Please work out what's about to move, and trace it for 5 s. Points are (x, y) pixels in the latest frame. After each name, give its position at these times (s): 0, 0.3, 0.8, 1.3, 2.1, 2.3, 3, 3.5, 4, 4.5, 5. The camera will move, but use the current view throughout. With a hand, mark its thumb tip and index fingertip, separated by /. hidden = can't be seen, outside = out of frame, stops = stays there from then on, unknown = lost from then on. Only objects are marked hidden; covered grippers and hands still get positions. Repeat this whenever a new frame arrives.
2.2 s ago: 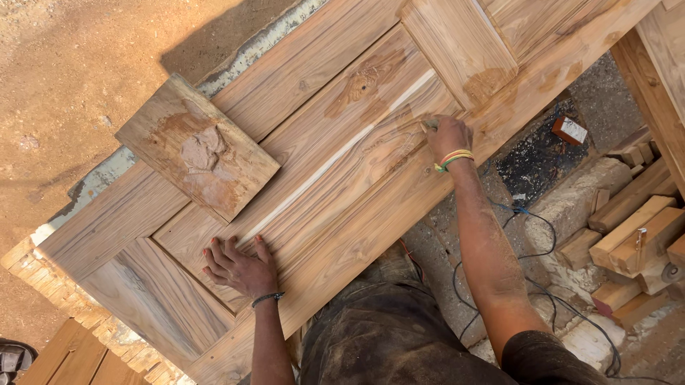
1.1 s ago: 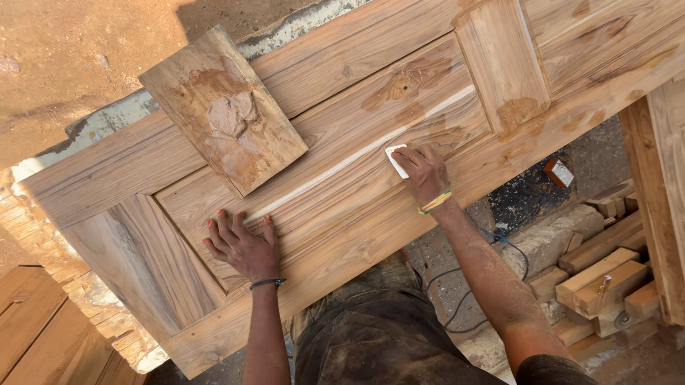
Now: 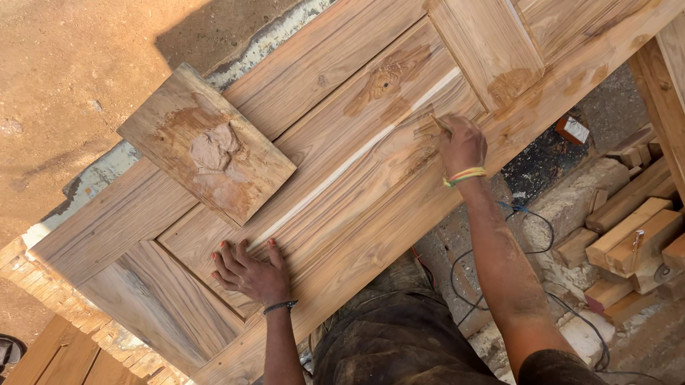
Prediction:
small white putty scraper: (439, 124) (380, 150) (363, 180) (495, 161) (448, 197) (463, 174) (431, 199) (463, 156) (460, 182) (473, 184) (460, 151)
left hand: (270, 238)/(243, 241) (272, 240)/(247, 244) (265, 236)/(237, 240) (256, 243)/(232, 248) (277, 235)/(255, 241) (271, 233)/(249, 240) (277, 228)/(254, 233) (270, 227)/(254, 233) (275, 228)/(262, 236) (273, 220)/(259, 225) (274, 230)/(261, 233)
right hand: (439, 134)/(441, 122) (384, 158)/(385, 146) (365, 185)/(364, 174) (493, 165)/(488, 151) (449, 204)/(444, 189) (464, 182)/(463, 169) (434, 201)/(428, 191) (471, 166)/(457, 156) (468, 183)/(452, 179) (486, 188)/(472, 178) (464, 158)/(460, 145)

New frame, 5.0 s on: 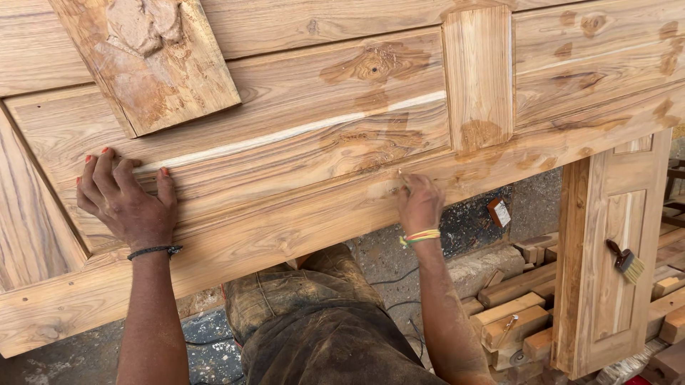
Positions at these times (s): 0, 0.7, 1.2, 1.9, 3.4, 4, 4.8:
small white putty scraper: (404, 180) (427, 180) (342, 213) (426, 202) (366, 210) (287, 85) (82, 147)
wooden board with a lump of putty: (141, 27) (141, 27) (141, 27) (141, 27) (141, 27) (141, 27) outside
left hand: (158, 177)/(137, 174) (161, 171)/(142, 169) (159, 169)/(140, 165) (160, 170)/(141, 165) (163, 168)/(133, 160) (131, 144)/(55, 97) (22, 225)/outside
right hand: (404, 188)/(405, 174) (428, 186)/(428, 178) (350, 218)/(348, 206) (422, 209)/(425, 198) (364, 209)/(374, 197) (294, 88)/(294, 73) (95, 138)/(87, 133)

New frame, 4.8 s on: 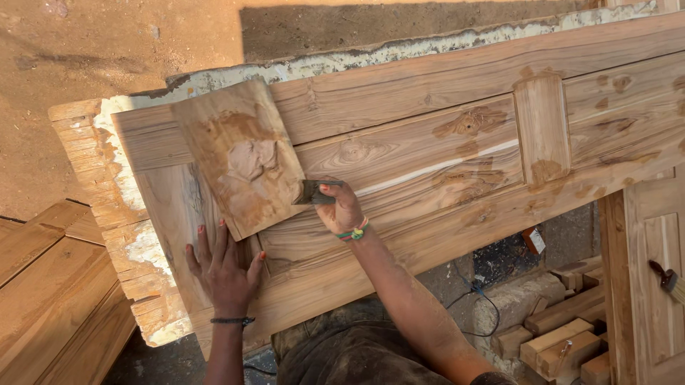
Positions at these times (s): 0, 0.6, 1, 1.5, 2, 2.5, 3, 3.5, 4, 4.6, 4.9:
small white putty scraper: (315, 192) (373, 164) (337, 174) (216, 221) (178, 239) (202, 238) (343, 192) (400, 145) (365, 178) (357, 136) (326, 163)
wooden board with a lump of putty: (242, 159) (174, 201) (169, 204) stops
left hand: (262, 251)/(230, 233) (217, 273)/(165, 269) (204, 289)/(153, 286) (187, 284)/(137, 277) (186, 288)/(137, 280) (187, 287)/(138, 280) (200, 276)/(153, 268) (210, 266)/(159, 262) (216, 267)/(168, 262) stops
right hand: (325, 186)/(318, 183) (371, 170)/(371, 158) (340, 189)/(330, 168) (231, 221)/(206, 217) (192, 239)/(164, 239) (213, 237)/(202, 237) (360, 188)/(346, 179) (403, 151)/(405, 137) (368, 186)/(365, 168) (358, 141)/(363, 135) (327, 165)/(328, 157)

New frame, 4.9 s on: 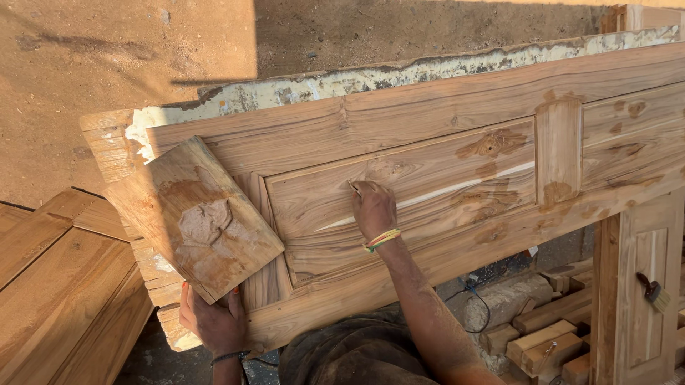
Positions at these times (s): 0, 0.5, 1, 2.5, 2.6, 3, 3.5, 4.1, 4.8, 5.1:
small white putty scraper: (355, 189) (407, 179) (415, 183) (384, 190) (384, 196) (396, 171) (407, 185) (391, 184) (363, 186) (392, 175)
right hand: (357, 192)/(358, 183) (408, 185)/(404, 169) (418, 191)/(416, 180) (389, 202)/(381, 185) (392, 198)/(385, 184) (391, 177)/(395, 168) (409, 192)/(402, 178) (398, 200)/(387, 183) (372, 187)/(357, 190) (401, 178)/(386, 182)

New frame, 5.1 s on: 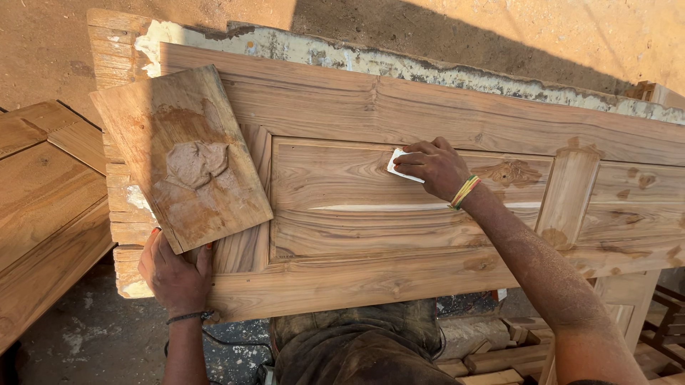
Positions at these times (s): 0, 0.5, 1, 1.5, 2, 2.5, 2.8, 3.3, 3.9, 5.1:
small white putty scraper: (405, 165) (438, 190) (416, 173) (430, 182) (450, 194) (441, 162) (397, 163) (497, 174) (403, 186) (366, 212)
right hand: (414, 170)/(397, 171) (444, 195)/(432, 187) (422, 185)/(412, 165) (439, 195)/(429, 172) (457, 201)/(456, 184) (439, 163)/(443, 161) (390, 174)/(395, 165) (491, 176)/(491, 175) (407, 187)/(409, 178) (365, 213)/(365, 198)

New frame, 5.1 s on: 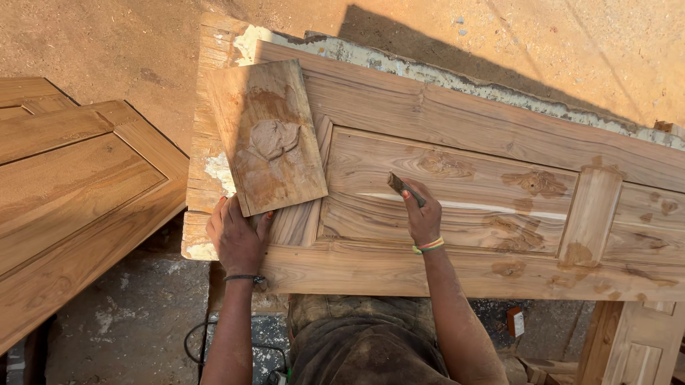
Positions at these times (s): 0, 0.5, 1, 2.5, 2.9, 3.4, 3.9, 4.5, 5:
small white putty scraper: (405, 189) (373, 201) (374, 171) (376, 193) (368, 184) (358, 208) (363, 221) (390, 189) (362, 216)
left hand: (271, 213)/(235, 195) (268, 215)/(232, 198) (263, 213)/(226, 196) (257, 212)/(222, 195) (251, 213)/(214, 197) (249, 211)/(210, 196) (251, 213)/(213, 199) (262, 202)/(224, 188) (264, 204)/(227, 189)
right hand: (404, 190)/(403, 178) (382, 214)/(371, 197) (377, 180)/(375, 168) (387, 193)/(368, 193) (373, 187)/(360, 180) (366, 212)/(354, 203) (369, 228)/(357, 213) (391, 198)/(391, 185) (367, 222)/(363, 208)

